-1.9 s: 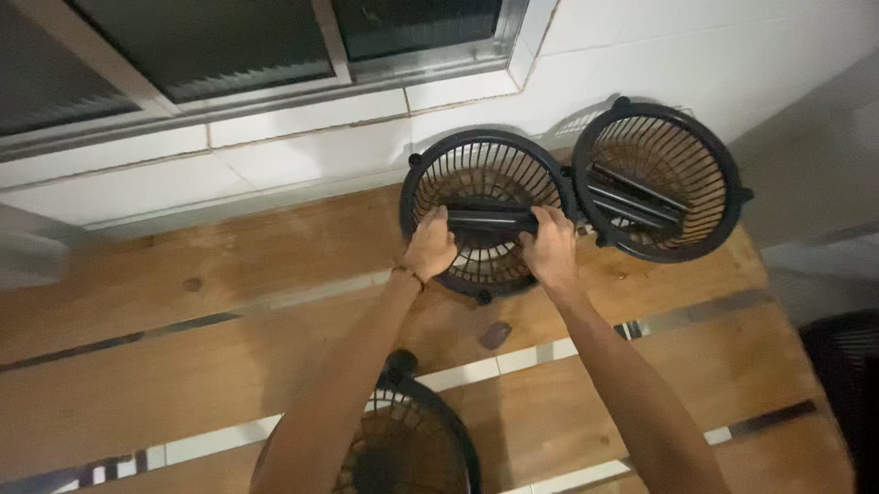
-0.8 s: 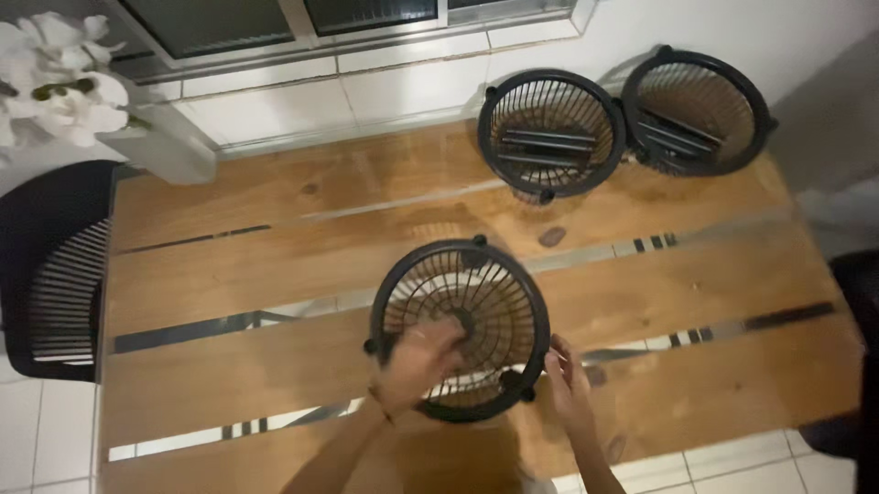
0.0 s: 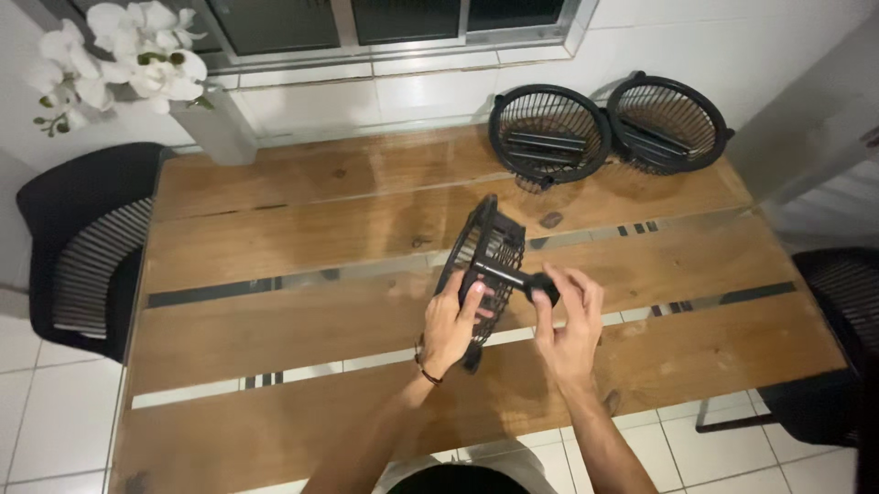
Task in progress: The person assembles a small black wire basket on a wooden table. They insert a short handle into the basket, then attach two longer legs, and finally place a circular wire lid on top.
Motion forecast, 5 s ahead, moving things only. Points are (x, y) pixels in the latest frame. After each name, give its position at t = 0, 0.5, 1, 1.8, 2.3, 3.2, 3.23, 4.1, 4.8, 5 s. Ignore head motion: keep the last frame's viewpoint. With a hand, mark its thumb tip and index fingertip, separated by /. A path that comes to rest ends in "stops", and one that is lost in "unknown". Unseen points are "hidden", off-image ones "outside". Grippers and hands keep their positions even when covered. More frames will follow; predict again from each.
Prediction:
black round wire basket: (481, 277) (475, 281) (469, 270) (465, 267) (465, 279) (451, 280) (451, 278) (445, 277) (446, 271) (438, 273)
short black plastic leg: (522, 283) (527, 271) (521, 262) (511, 263) (509, 275) (488, 260) (488, 260) (488, 251) (519, 258) (539, 266)
short black plastic leg: (507, 228) (492, 224) (483, 213) (482, 212) (480, 220) (478, 225) (478, 224) (468, 220) stops
short black plastic leg: (470, 357) (487, 359) (486, 343) (484, 336) (476, 350) (445, 356) (445, 354) (443, 360) (445, 350) (430, 357)
left hand: (478, 282)/(479, 275) (474, 283)/(475, 272) (470, 276)/(475, 264) (459, 277)/(468, 267) (460, 278)/(465, 260) (460, 238)/(466, 259) (460, 238)/(465, 259) (454, 228)/(467, 256) (445, 222)/(455, 250) (447, 228)/(431, 233)
right hand: (540, 294)/(550, 270) (502, 326)/(506, 270) (509, 317)/(495, 258) (598, 318)/(597, 253) (505, 277)/(500, 278) (493, 272)/(496, 261) (492, 273)/(497, 261) (500, 268)/(498, 249) (522, 267)/(528, 251) (535, 276)/(542, 264)

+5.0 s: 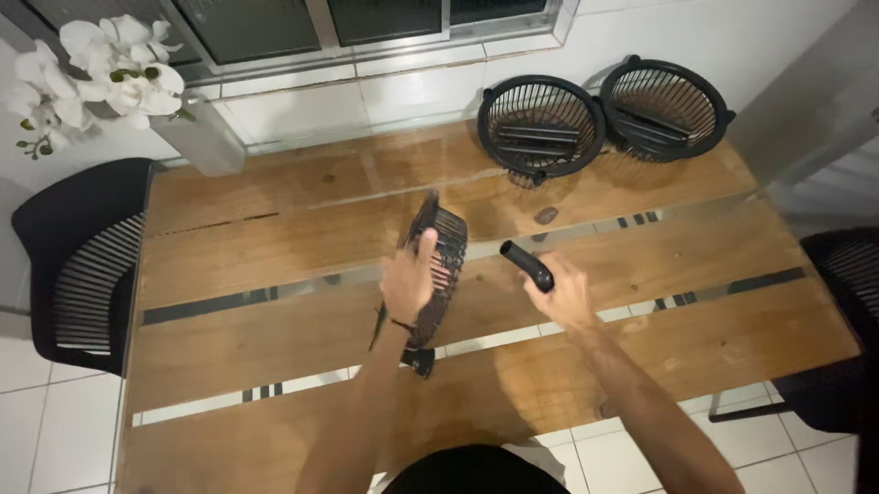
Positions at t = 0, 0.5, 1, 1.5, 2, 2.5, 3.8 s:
black round wire basket: (429, 274) (429, 269) (441, 281) (451, 269) (460, 282) (459, 285) (468, 291)
short black plastic leg: (527, 265) (538, 278) (550, 298) stops
short black plastic leg: (457, 222) (457, 222) (468, 228) (483, 200) (492, 199) (504, 248) (500, 276)
short black plastic leg: (419, 361) (425, 356) (431, 350) (467, 329) (476, 297) (463, 226) (481, 229)
left hand: (434, 229)/(420, 235) (437, 251)/(442, 264) (416, 277)/(434, 295) (418, 307)/(442, 309) (395, 262)/(419, 242) (460, 238)/(468, 237) (457, 253)/(471, 263)
right hand: (525, 275)/(532, 262) (531, 287)/(545, 271) (541, 305)/(563, 298) (467, 256)/(489, 225) (466, 328)/(487, 274) (482, 362)/(489, 333) (526, 248)/(508, 268)

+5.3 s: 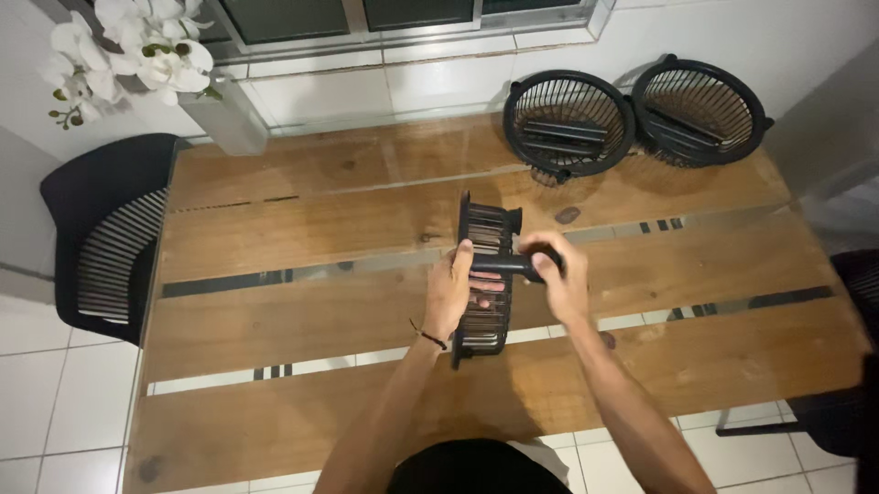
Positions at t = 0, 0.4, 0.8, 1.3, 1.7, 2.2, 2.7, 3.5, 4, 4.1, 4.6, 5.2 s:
black round wire basket: (483, 279) (479, 265) (482, 275) (471, 272) (473, 270) (458, 266) (466, 261) (493, 254) (476, 283) (487, 268) (451, 238) (466, 224)
short black plastic leg: (522, 263) (521, 272) (531, 277) (537, 273) (561, 265) (611, 263) (576, 273) stops
short black plastic leg: (501, 218) (497, 207) (498, 218) (488, 214) (492, 215) (484, 210) (501, 203) (529, 180) (521, 231) (525, 231) (507, 260) (491, 258)
left hand: (465, 243)/(487, 255) (486, 255)/(487, 262) (488, 251)/(490, 265) (476, 250)/(482, 262) (477, 252)/(485, 267) (479, 271)/(477, 281) (481, 294)/(477, 294) (484, 308)/(493, 282) (472, 234)/(479, 233) (478, 243)/(479, 238) (470, 250)/(457, 241) (451, 232)/(453, 235)
right hand: (540, 249)/(527, 248) (544, 242)/(528, 260) (553, 254)/(541, 260) (549, 266)/(550, 259) (562, 280)/(579, 260) (604, 270)/(616, 259) (579, 282)/(583, 272) (508, 287)/(526, 256) (545, 275)/(534, 266) (572, 239)/(540, 248) (524, 238)/(509, 251) (515, 240)/(501, 248)

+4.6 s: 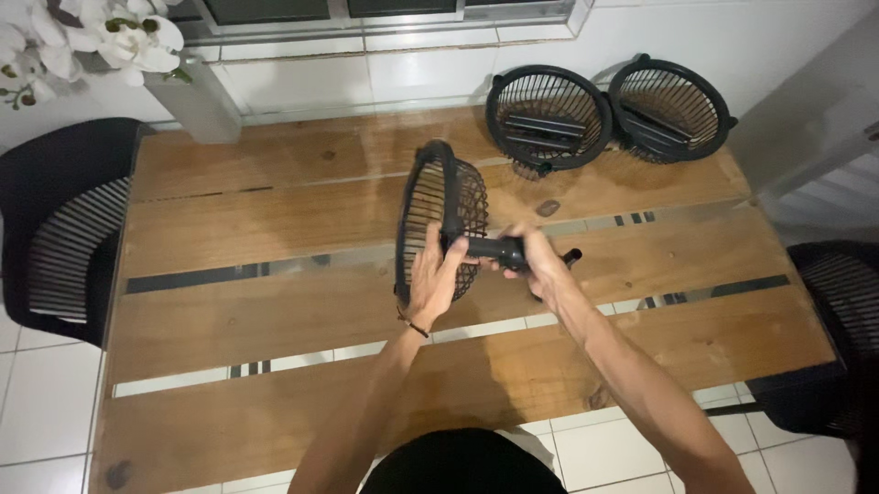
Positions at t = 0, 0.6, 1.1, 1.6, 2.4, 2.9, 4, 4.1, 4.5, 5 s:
black round wire basket: (442, 226) (458, 212) (451, 215) (442, 187) (457, 239) (403, 218) (447, 235) (451, 227) (422, 186) (423, 143)
short black plastic leg: (496, 250) (482, 246) (483, 249) (472, 243) (493, 260) (525, 283) (548, 298) stops
left hand: (461, 238)/(448, 229) (445, 219)/(445, 222) (435, 215)/(438, 226) (427, 207)/(418, 203) (438, 209)/(433, 219) (433, 222)/(408, 214) (484, 289)/(463, 275) (477, 298)/(465, 270) (429, 256)/(430, 231) (429, 221)/(425, 191)
right hand: (513, 229)/(498, 241) (507, 229)/(492, 237) (499, 232)/(491, 227) (494, 227)/(480, 242) (499, 264)/(511, 240) (515, 291)/(532, 274) (516, 279)/(515, 268) (513, 269)/(520, 251) (453, 250)/(474, 225) (567, 276)/(564, 266)

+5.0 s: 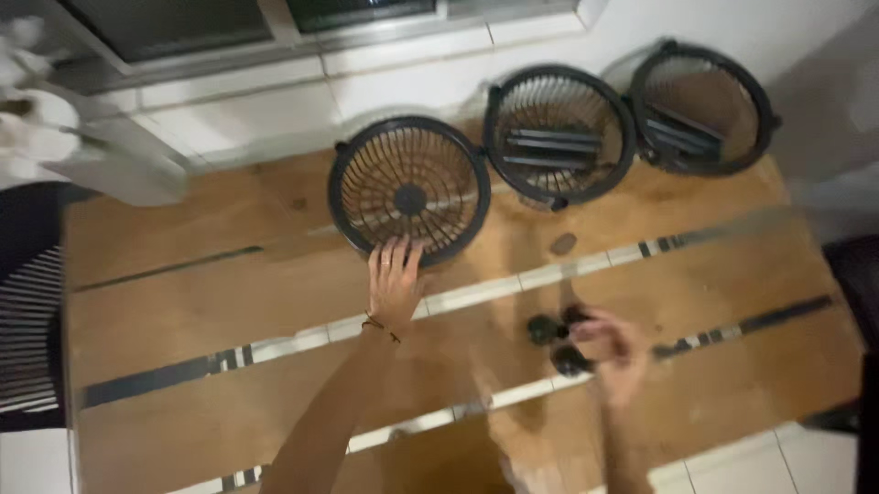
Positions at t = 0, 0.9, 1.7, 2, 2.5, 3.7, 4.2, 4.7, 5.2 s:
short black plastic leg: (545, 329) (471, 265) (473, 239) stops
short black plastic leg: (577, 317) (503, 258) (502, 228) stops
short black plastic leg: (570, 360) (491, 284) (491, 257) stops
left hand: (427, 278)/(419, 246) (475, 296)/(450, 261) (465, 337)/(459, 294) (473, 345)/(434, 303) (492, 312)/(455, 264) (706, 270)/(709, 209) (614, 273)/(603, 219) (492, 324)/(463, 277) (430, 345)/(392, 290)
right hand: (600, 337)/(596, 326) (488, 298)/(501, 258) (508, 319)/(512, 274) (493, 338)/(497, 285) (517, 305)/(523, 246) (748, 261)/(800, 203) (648, 262)/(680, 199) (524, 315)/(542, 255) (464, 357)/(481, 300)

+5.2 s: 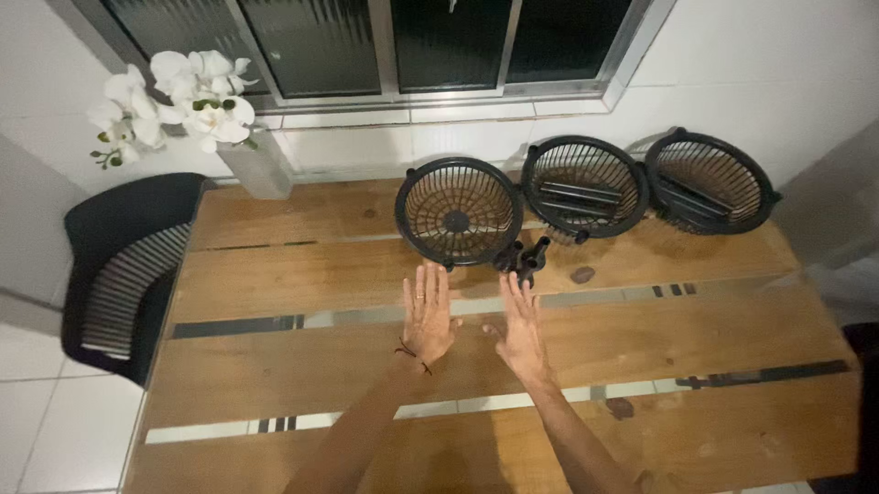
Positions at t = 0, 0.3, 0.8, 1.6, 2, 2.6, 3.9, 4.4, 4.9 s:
black round wire basket: (459, 213) (459, 213) (459, 213) (459, 213) (459, 213) (459, 213) (536, 325) (522, 341) (521, 347)
short black plastic leg: (507, 258) (507, 258) (507, 258) (538, 305) (584, 358) (592, 361) (592, 361) (592, 361) hidden
short black plastic leg: (534, 255) (534, 255) (534, 255) (566, 297) (615, 356) (630, 366) stops
short black plastic leg: (523, 274) (523, 274) (523, 274) (553, 323) (593, 386) (605, 395) (609, 391) (599, 403) (581, 376)
left hand: (460, 320)/(439, 265) (465, 290)/(449, 243) (511, 298)/(494, 271) (536, 302)/(523, 292) (572, 373)/(577, 348) (482, 292)/(471, 266) (537, 327)/(534, 322) (511, 316)/(520, 315) (513, 317)/(525, 317)
right hand: (486, 328)/(505, 277) (494, 343)/(512, 294) (519, 302)/(557, 259) (583, 296)/(566, 300) (589, 402)/(617, 364) (613, 406)/(627, 392) (616, 407)/(641, 402) (608, 405)/(615, 393) (567, 381)/(580, 346)

